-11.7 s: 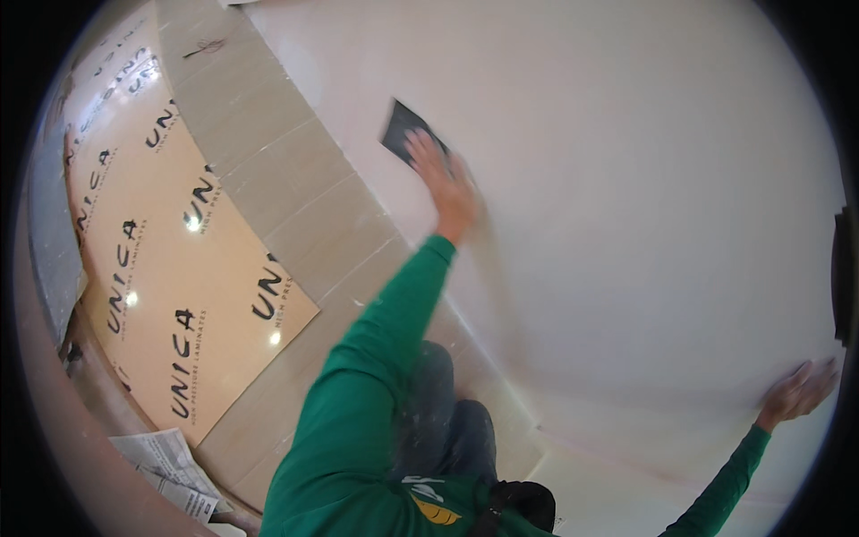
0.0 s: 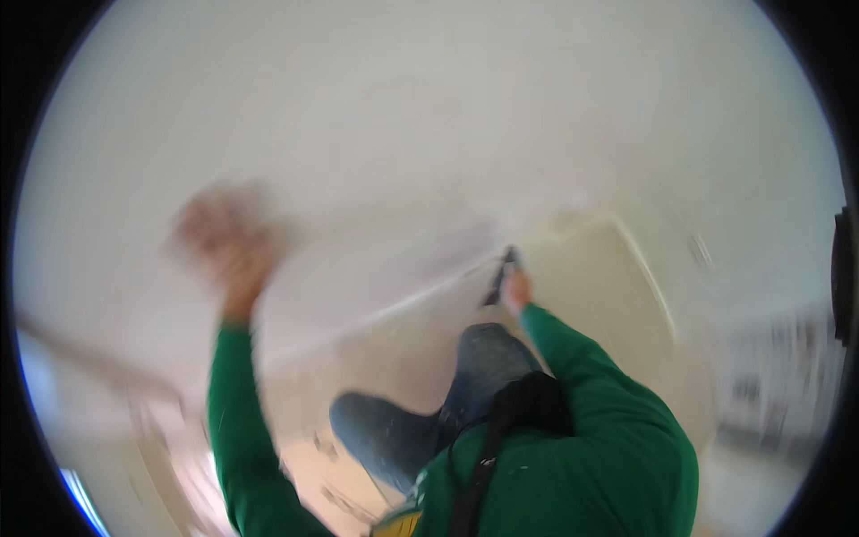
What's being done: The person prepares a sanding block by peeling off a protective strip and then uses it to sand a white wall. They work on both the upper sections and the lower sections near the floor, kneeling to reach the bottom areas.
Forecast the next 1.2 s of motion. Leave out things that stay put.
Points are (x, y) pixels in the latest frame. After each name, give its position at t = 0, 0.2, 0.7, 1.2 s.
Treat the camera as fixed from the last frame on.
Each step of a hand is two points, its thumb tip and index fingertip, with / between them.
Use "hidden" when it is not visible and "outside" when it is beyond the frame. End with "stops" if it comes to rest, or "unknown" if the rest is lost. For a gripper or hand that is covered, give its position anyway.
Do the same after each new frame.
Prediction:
dark folded sandpaper sheet: (503, 274) (451, 293) (274, 388) (238, 395)
left hand: (219, 257)/(169, 235) (376, 329)/(352, 285) (315, 410)/(261, 382) (223, 394)/(229, 378)
right hand: (506, 270)/(504, 277) (452, 262)/(449, 263) (239, 362)/(250, 368) (211, 386)/(221, 386)

